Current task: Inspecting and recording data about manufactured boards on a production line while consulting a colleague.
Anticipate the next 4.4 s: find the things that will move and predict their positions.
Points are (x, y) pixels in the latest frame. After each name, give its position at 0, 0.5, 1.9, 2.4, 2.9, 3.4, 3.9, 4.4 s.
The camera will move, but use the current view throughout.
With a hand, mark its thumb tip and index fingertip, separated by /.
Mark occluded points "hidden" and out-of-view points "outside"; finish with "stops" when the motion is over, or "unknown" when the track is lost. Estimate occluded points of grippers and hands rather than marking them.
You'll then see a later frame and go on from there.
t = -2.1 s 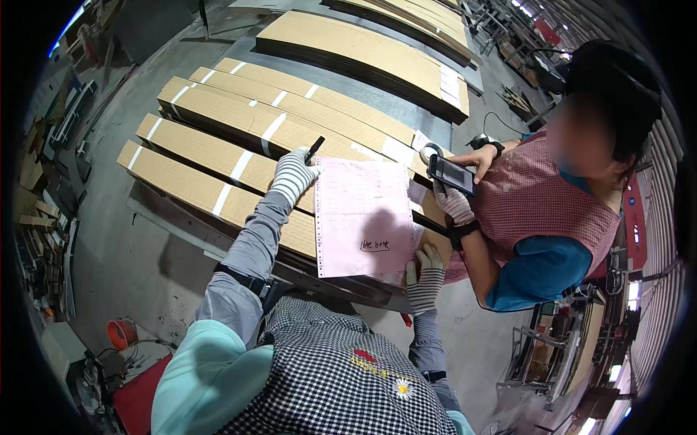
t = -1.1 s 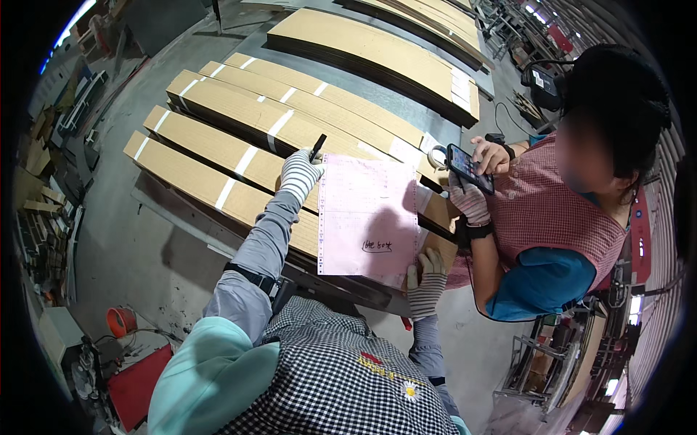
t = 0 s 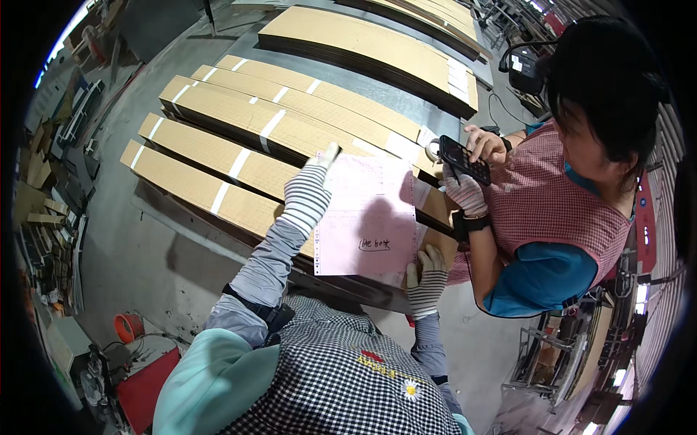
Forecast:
black marker pen: (335, 153) (312, 147) (205, 249) stops
left hand: (326, 170)/(329, 145) (314, 159)/(307, 145) (204, 244)/(210, 248) stops

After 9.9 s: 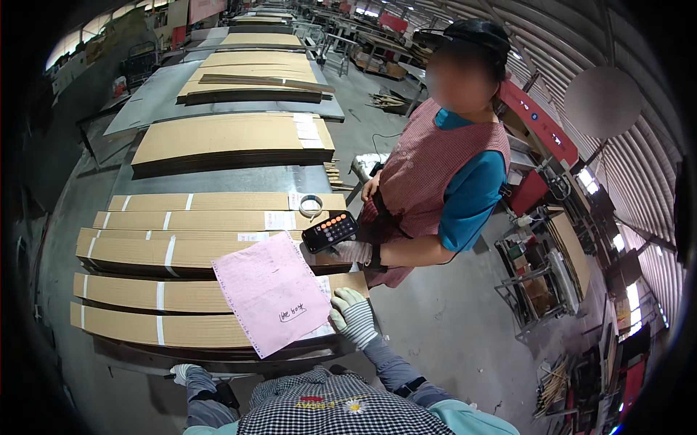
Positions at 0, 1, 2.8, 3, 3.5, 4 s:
left hand: (169, 370)/(178, 374) (170, 370)/(179, 376) (166, 376)/(162, 368) (172, 360)/(174, 364) (168, 369)/(177, 371) (167, 370)/(176, 374)

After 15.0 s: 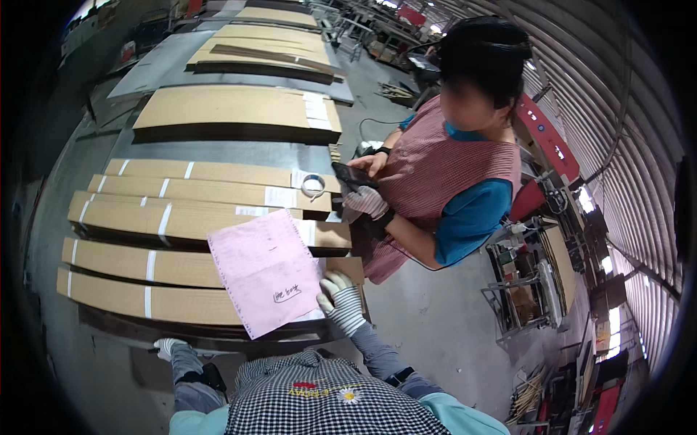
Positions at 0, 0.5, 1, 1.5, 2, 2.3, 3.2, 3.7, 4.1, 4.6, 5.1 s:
pink paper form: (267, 271) (267, 271) (267, 271) (267, 271) (270, 270) (281, 269) (288, 258) stops
right hand: (320, 296)/(324, 281) (325, 293)/(329, 279) (326, 293)/(330, 278) (327, 293)/(331, 278) (304, 322)/(305, 291) (312, 318)/(317, 291) (308, 312)/(312, 285) (323, 297)/(332, 271) stops

